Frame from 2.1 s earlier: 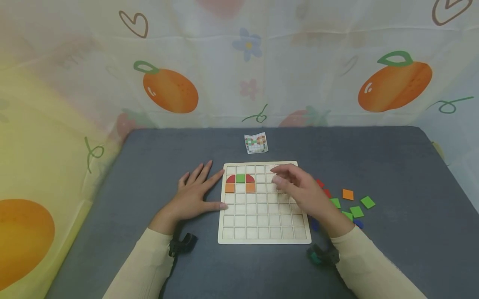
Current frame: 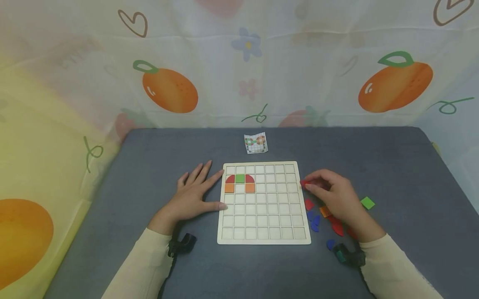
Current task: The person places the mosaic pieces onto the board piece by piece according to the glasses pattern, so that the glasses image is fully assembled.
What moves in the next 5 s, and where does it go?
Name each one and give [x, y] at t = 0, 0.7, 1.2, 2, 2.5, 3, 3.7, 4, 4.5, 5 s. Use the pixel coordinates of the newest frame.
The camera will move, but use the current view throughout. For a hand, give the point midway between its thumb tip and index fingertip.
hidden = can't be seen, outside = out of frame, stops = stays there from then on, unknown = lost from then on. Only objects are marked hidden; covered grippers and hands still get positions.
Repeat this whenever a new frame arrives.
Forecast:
red quarter-circle tile: [305, 183] [254, 199] [228, 197] stops
orange square tile: [348, 195] [348, 195] [348, 195] [348, 195] [348, 195] [348, 195] [348, 195] [348, 195] [348, 190] [330, 179]
right hand: [299, 185] [249, 201] [226, 198] [226, 195] [227, 187] [272, 176] [343, 168] [337, 183] [338, 187] [327, 177]

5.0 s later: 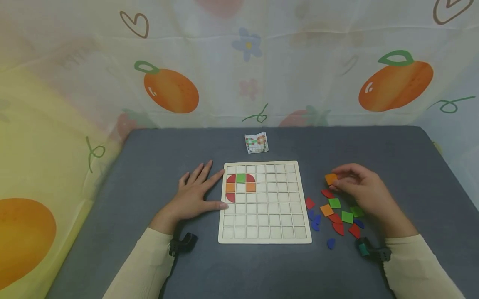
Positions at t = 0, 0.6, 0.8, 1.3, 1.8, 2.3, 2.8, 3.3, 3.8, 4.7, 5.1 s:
orange square tile: [331, 179] [291, 190] [279, 192] [252, 196] [240, 196] stops
red quarter-circle tile: [310, 203] [310, 203] [310, 203] [310, 203] [310, 203] [310, 203] [310, 203] [310, 203] [310, 203] [313, 188] [312, 183]
right hand: [327, 177] [287, 189] [275, 192] [247, 197] [236, 198] [235, 194] [253, 183] [298, 172] [301, 189] [304, 192] [302, 185]

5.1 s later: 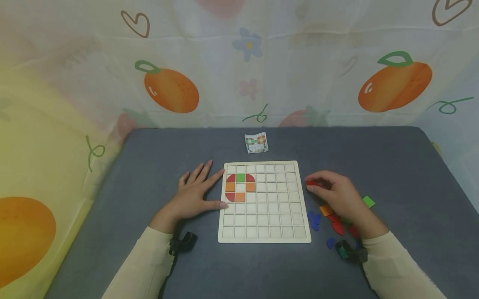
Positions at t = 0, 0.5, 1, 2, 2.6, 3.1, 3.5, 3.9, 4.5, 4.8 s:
red quarter-circle tile: [311, 183] [290, 189] [259, 194] [249, 197] stops
green square tile: [335, 203] [335, 203] [335, 203] [335, 203] [335, 203] [335, 203] [335, 203] [335, 203] [337, 202] [333, 192]
right hand: [301, 184] [282, 191] [256, 194] [245, 193] [259, 189] [303, 178] [337, 178] [338, 191] [330, 203] [324, 191]

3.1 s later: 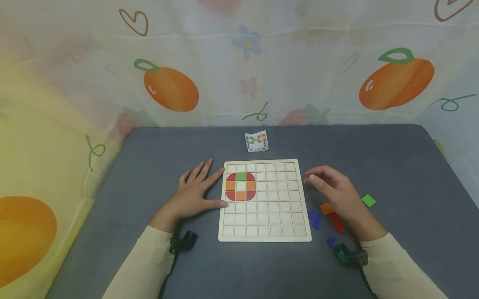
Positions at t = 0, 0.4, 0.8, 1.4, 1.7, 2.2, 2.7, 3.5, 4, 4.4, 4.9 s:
green square tile: [336, 203] [336, 203] [336, 203] [338, 200] [334, 191] [302, 190] [277, 188] [261, 185] stops
right hand: [303, 177] [338, 176] [338, 190] [330, 202] [324, 190] [297, 190] [272, 187] [254, 180] [265, 172] [290, 172] [318, 181]

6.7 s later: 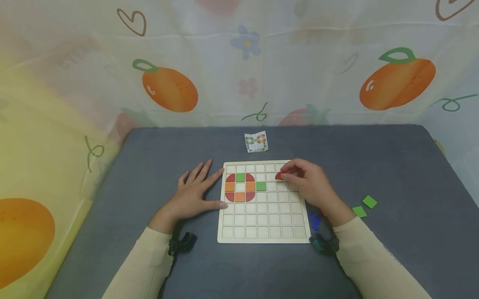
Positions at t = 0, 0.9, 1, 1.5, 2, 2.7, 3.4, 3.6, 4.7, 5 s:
orange square tile: [326, 211] [326, 211] [326, 211] [326, 211] [326, 211] [326, 211] [327, 206] [328, 204] [299, 189] [283, 186]
right hand: [277, 174] [269, 172] [268, 172] [268, 169] [281, 163] [323, 177] [318, 207] [319, 205] [294, 190] [280, 187]

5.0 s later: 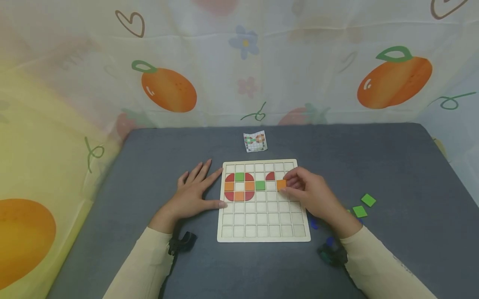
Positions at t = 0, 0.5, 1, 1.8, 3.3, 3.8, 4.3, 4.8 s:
orange square tile: [281, 185] [270, 184] stops
red quarter-circle tile: [334, 217] [334, 217] [334, 217] [334, 217] [330, 203] [329, 202] [310, 196] [279, 194]
right hand: [278, 186] [267, 186] [266, 180] [300, 172] [321, 204] [319, 205] [303, 199] [274, 196]

